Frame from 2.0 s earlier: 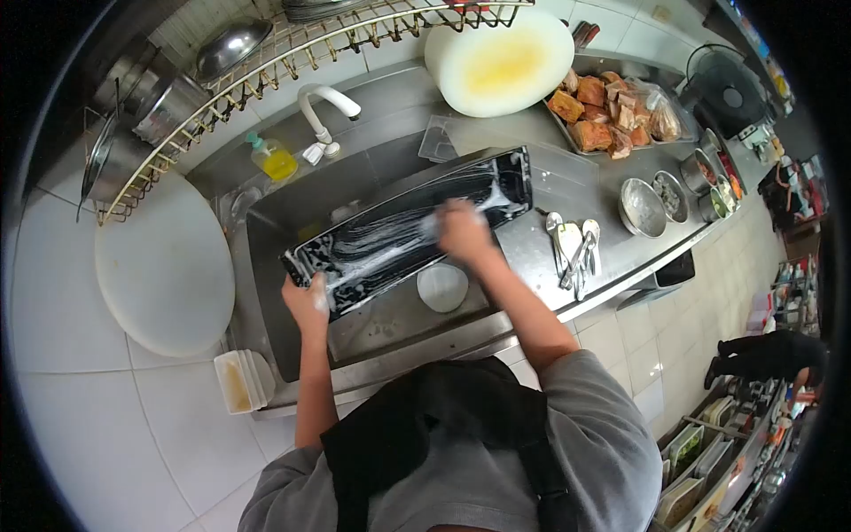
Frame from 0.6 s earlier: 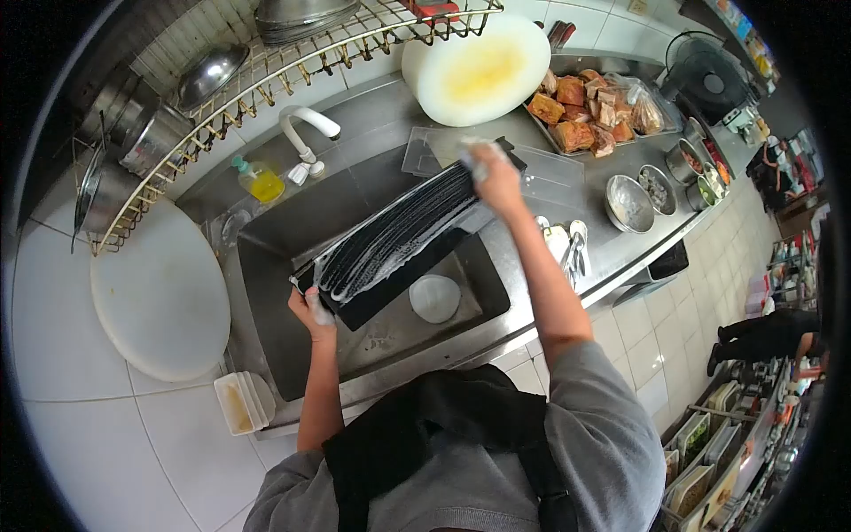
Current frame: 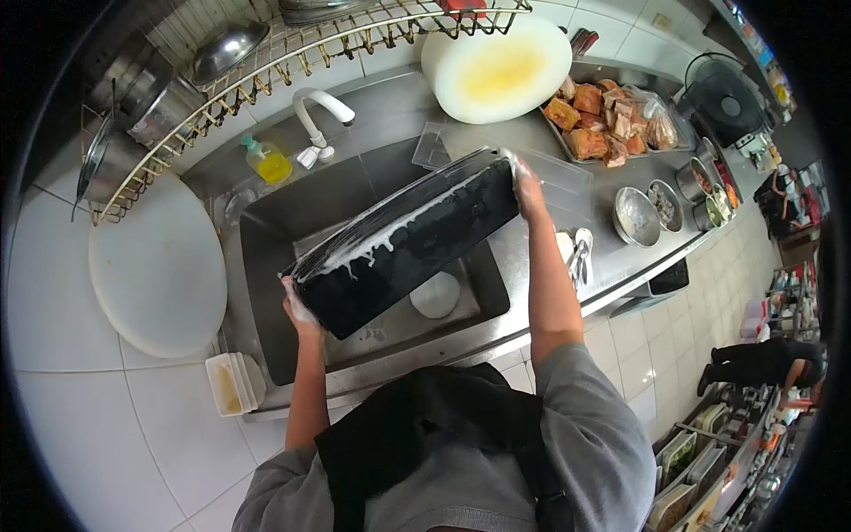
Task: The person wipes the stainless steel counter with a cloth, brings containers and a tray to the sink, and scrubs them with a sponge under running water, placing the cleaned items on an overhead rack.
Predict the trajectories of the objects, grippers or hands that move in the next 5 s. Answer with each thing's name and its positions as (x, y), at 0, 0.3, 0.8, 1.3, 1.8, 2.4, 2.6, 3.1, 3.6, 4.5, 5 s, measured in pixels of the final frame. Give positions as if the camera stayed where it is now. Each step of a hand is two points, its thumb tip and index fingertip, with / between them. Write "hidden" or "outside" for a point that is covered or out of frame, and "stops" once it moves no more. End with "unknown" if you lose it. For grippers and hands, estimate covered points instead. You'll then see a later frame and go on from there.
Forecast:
long black plastic tray: (406, 245) (410, 243) (413, 237) (325, 275) (294, 288) (313, 242) (340, 206) (366, 190) (362, 193) stops
soapy blue sponge: (513, 170) (503, 209) (352, 251) (452, 250) (427, 303) stops
left hand: (282, 276)/(303, 268) (306, 278)/(337, 268) (297, 283)/(319, 287) (200, 326)/(225, 312) (259, 307)/(262, 317) (308, 230)/(299, 238) (343, 194)/(326, 195) (358, 153)/(354, 136) (352, 158)/(339, 153) (348, 166)/(330, 158) (352, 159)/(337, 152)
right hand: (514, 158)/(505, 155) (495, 211)/(515, 198) (364, 279)/(350, 257) (458, 251)/(460, 242) (315, 186)/(309, 176) (329, 175)/(327, 168) (361, 160)/(355, 157) (354, 145)/(349, 144) (342, 147)/(347, 150) (329, 135)/(325, 136) (333, 151)/(332, 154)

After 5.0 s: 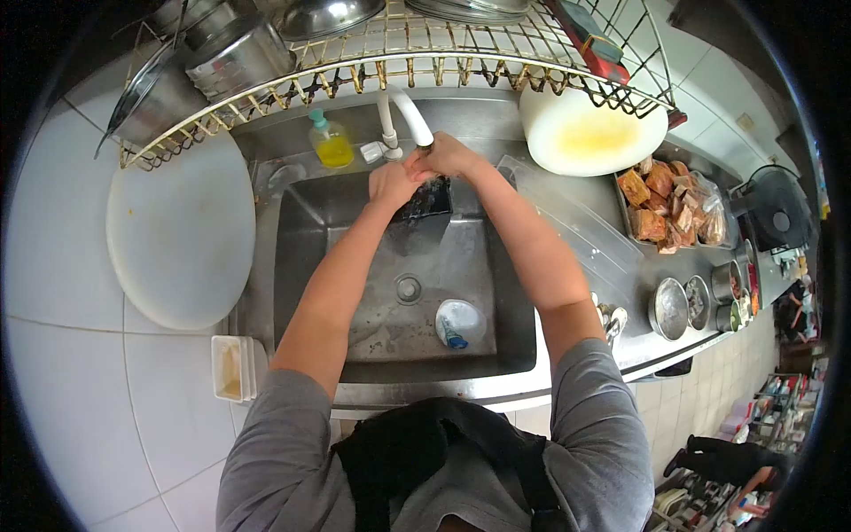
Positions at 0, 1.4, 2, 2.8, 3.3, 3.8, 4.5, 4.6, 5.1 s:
long black plastic tray: (420, 213) (421, 229) (436, 223) (425, 216) (419, 217) (429, 221) (395, 222) (387, 231) (359, 272)
left hand: (427, 174)/(411, 160) (355, 234)/(357, 228) (423, 162)/(427, 162) (405, 180)/(389, 166) (407, 166)/(404, 168) (418, 170)/(415, 175) (355, 201)/(345, 201) (323, 222)/(316, 222) (250, 285)/(260, 281)
right hand: (414, 164)/(411, 166) (394, 173)/(427, 170) (412, 146)/(408, 147) (425, 166)/(435, 170) (427, 177)/(419, 171) (413, 147)/(406, 154) (422, 159)/(407, 159) (421, 157)/(407, 161) (446, 224)/(454, 218)

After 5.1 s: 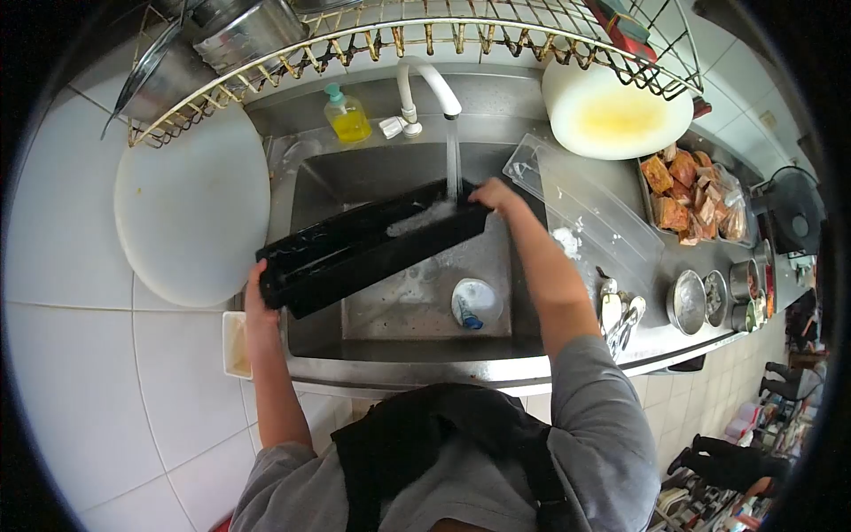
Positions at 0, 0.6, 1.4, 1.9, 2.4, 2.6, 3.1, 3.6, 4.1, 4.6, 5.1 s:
long black plastic tray: (375, 247) (450, 190) (317, 227) (370, 223) (515, 178) (524, 171) (465, 175) (476, 163) (352, 209) (318, 225) (398, 213)
left hand: (263, 261)/(273, 257) (359, 247)/(371, 251) (280, 296)/(262, 291) (291, 299)/(290, 289) (427, 233)/(437, 250) (427, 221)/(438, 234) (380, 230)/(389, 247) (375, 207)/(370, 211) (264, 271)/(254, 269) (244, 296)/(239, 300) (337, 295)/(340, 286)
right hand: (465, 201)/(473, 196) (534, 132)/(536, 115) (433, 141)/(426, 145) (470, 153)/(474, 148) (584, 96)/(592, 87) (608, 100)/(617, 92) (534, 89)/(548, 84) (587, 136)/(590, 126) (461, 165)/(462, 158) (443, 145)/(434, 139) (417, 241)/(441, 232)

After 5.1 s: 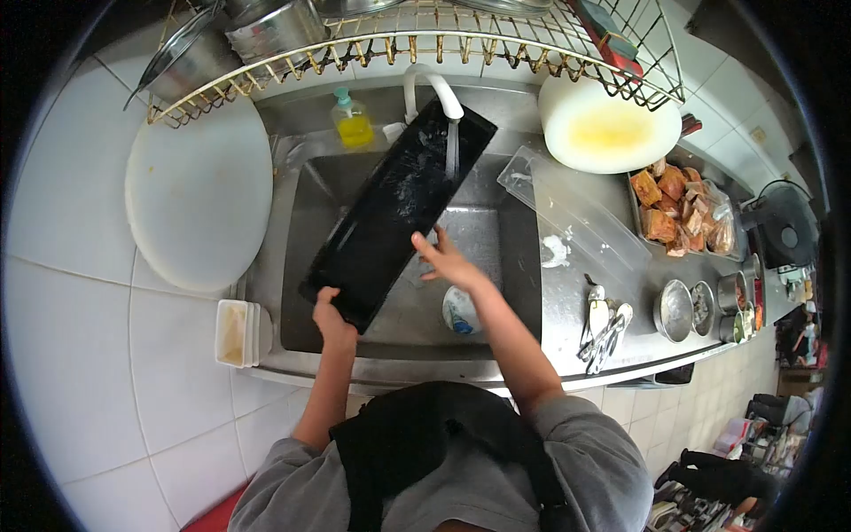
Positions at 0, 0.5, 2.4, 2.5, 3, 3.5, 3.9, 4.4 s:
long black plastic tray: (396, 213) (451, 200) (543, 154) (527, 134) (536, 130) outside outside outside
small white plastic container: (231, 332) (231, 332) (229, 332) (229, 335) (234, 342) (276, 296) (383, 221) (441, 162)
small white plastic container: (249, 334) (249, 334) (249, 327) (250, 329) (253, 335) (299, 288) (400, 235) (454, 174)
small white plastic container: (262, 332) (262, 332) (251, 339) (252, 340) (259, 344) (304, 315) (405, 260) (461, 186)
left hand: (334, 287)/(336, 280) (387, 291)/(394, 276) (256, 356)/(212, 328) (256, 357)/(213, 329) (261, 362)/(227, 340) (303, 328)/(271, 293) (384, 267)/(373, 223) (442, 201)/(426, 169)
right hand: (415, 236)/(436, 233) (452, 258)/(460, 225) (731, 320)/(733, 292) (725, 307)/(728, 275) (740, 335)/(745, 310) (738, 145)/(732, 115) outside (629, 9)/(646, 9)

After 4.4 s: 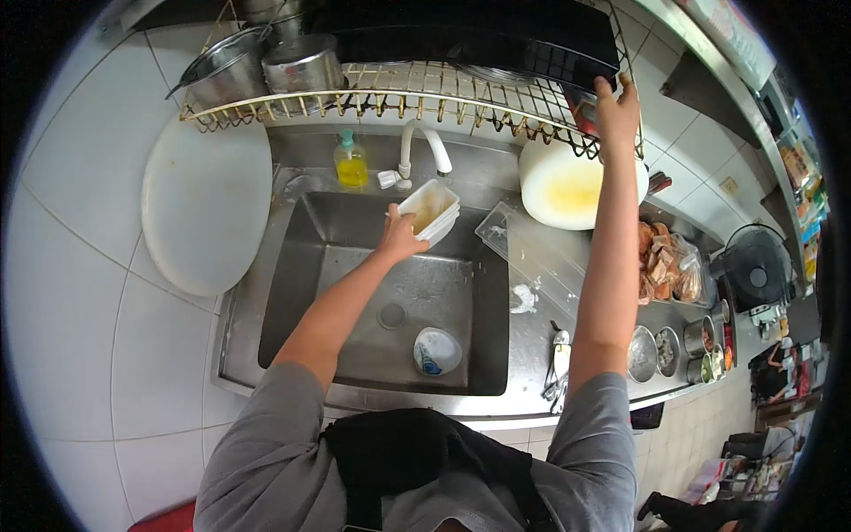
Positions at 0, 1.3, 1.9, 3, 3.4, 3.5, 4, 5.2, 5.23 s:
long black plastic tray: (465, 29) (516, 47) stops
small white plastic container: (427, 209) (427, 216) (438, 244) (423, 254) (438, 243) (427, 246) (425, 242) (457, 70) (459, 70)
small white plastic container: (437, 221) (430, 227) (401, 282) (367, 297) (365, 292) (368, 290) (388, 288) (457, 221) (456, 220)
small white plastic container: (443, 230) (433, 247) (403, 301) (376, 314) (375, 309) (377, 306) (396, 306) (459, 241) (458, 241)
left hand: (424, 244)/(413, 214) (429, 227)/(412, 196) (400, 286)/(377, 272) (367, 310)/(344, 301) (367, 310)/(344, 300) (369, 309)/(346, 298) (389, 309)/(367, 299) (444, 245)/(431, 225) (445, 244)/(432, 224)
right hand: (601, 79)/(618, 78) (430, 221)/(431, 216) (445, 220)/(439, 227) (438, 265)/(435, 266) (441, 264)/(428, 259) (443, 261)/(430, 256) (428, 236)/(432, 237) (466, 33)/(470, 40) (465, 29)/(469, 38)

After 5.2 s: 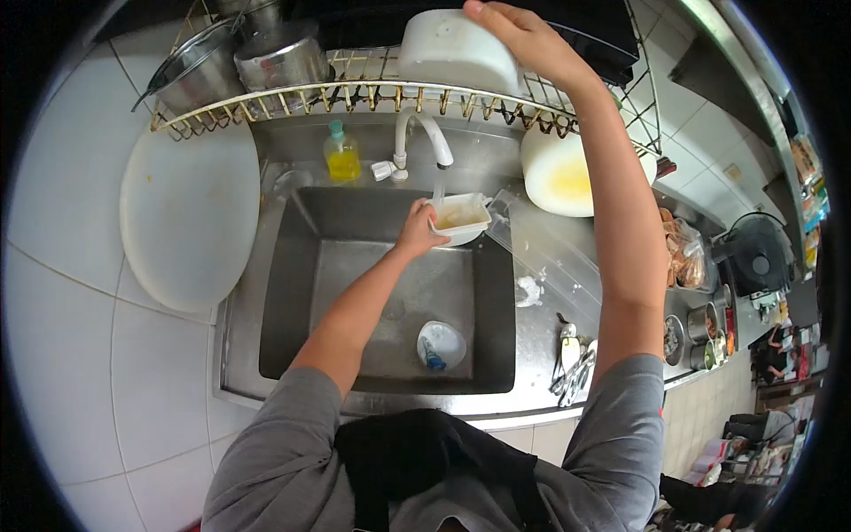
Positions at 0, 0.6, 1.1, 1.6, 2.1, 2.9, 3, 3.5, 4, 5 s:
small white plastic container: (459, 53) (460, 72) stops
small white plastic container: (457, 213) (422, 231) (430, 223) (432, 206) (432, 223) (427, 218) (426, 218) (432, 235) (428, 229) (495, 51)
small white plastic container: (460, 234) (431, 248) (435, 237) (432, 236) (424, 260) (430, 259) (431, 267) (400, 274) (404, 267) (440, 222)
left hand: (446, 239)/(432, 219) (433, 223)/(420, 226) (415, 215)/(418, 224) (430, 237)/(413, 211) (427, 256)/(406, 210) (425, 249)/(400, 216) (425, 258)/(402, 225) (404, 280)/(387, 257) (404, 286)/(385, 272) (433, 241)/(420, 222)
right hand: (473, 8)/(474, 19) (430, 195)/(435, 199) (434, 199)/(426, 198) (419, 226)/(425, 222) (425, 206)/(440, 208) (435, 205)/(428, 207) (422, 221)/(423, 217) (440, 251)/(441, 252) (438, 246)/(439, 243) (525, 48)/(523, 21)

